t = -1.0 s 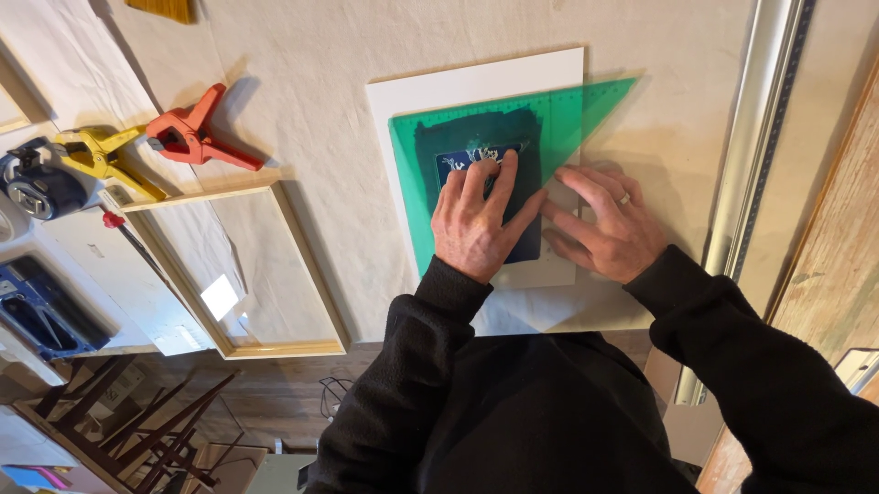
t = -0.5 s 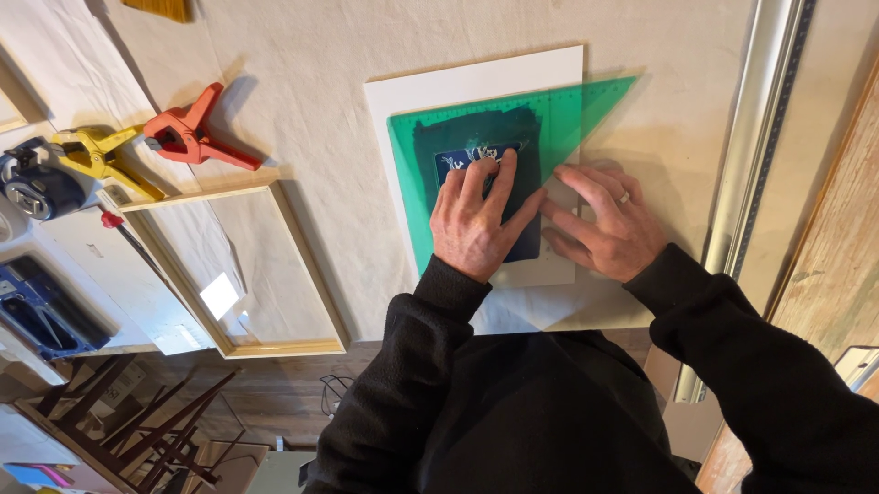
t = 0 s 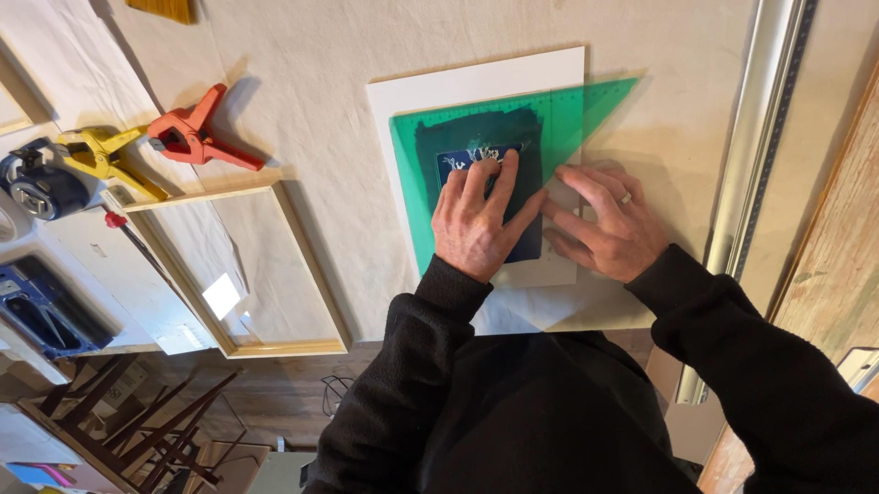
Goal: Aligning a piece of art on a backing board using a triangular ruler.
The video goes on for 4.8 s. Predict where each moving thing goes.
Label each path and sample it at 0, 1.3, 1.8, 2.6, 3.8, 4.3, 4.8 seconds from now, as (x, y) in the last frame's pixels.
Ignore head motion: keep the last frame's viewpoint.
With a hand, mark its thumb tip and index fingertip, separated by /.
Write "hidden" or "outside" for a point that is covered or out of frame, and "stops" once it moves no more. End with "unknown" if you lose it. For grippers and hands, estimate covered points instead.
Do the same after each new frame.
green transparent triangular ruler: (497, 143) (496, 142) (492, 142) (451, 157) stops
left hand: (547, 188)/(516, 154) (545, 188)/(515, 154) (543, 187)/(511, 154) (491, 200)/(461, 167) stops
right hand: (548, 228)/(541, 201) (548, 227)/(539, 201) (545, 227)/(537, 201) (564, 220)/(555, 199) stops

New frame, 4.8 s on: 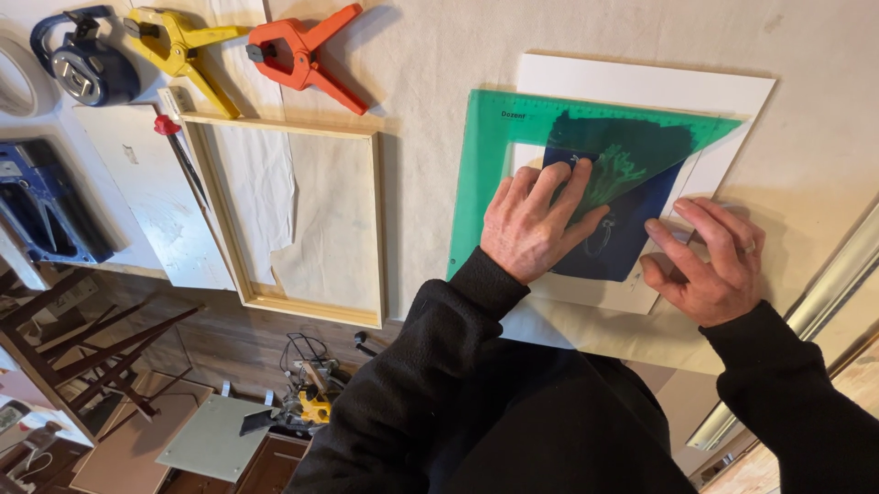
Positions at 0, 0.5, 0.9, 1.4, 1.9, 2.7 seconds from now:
green transparent triangular ruler: (571, 147) (567, 151) (524, 299) (520, 300) (513, 291) (509, 292)
left hand: (596, 205)/(583, 161) (595, 208)/(584, 167) (554, 335)/(543, 305) (549, 336)/(539, 311) (548, 324)/(537, 302) (546, 323)/(535, 300)
right hand: (647, 248)/(649, 223) (646, 247)/(648, 223) (636, 248)/(647, 218) (661, 233)/(649, 216) (619, 257)/(648, 213) (614, 256)/(650, 211)

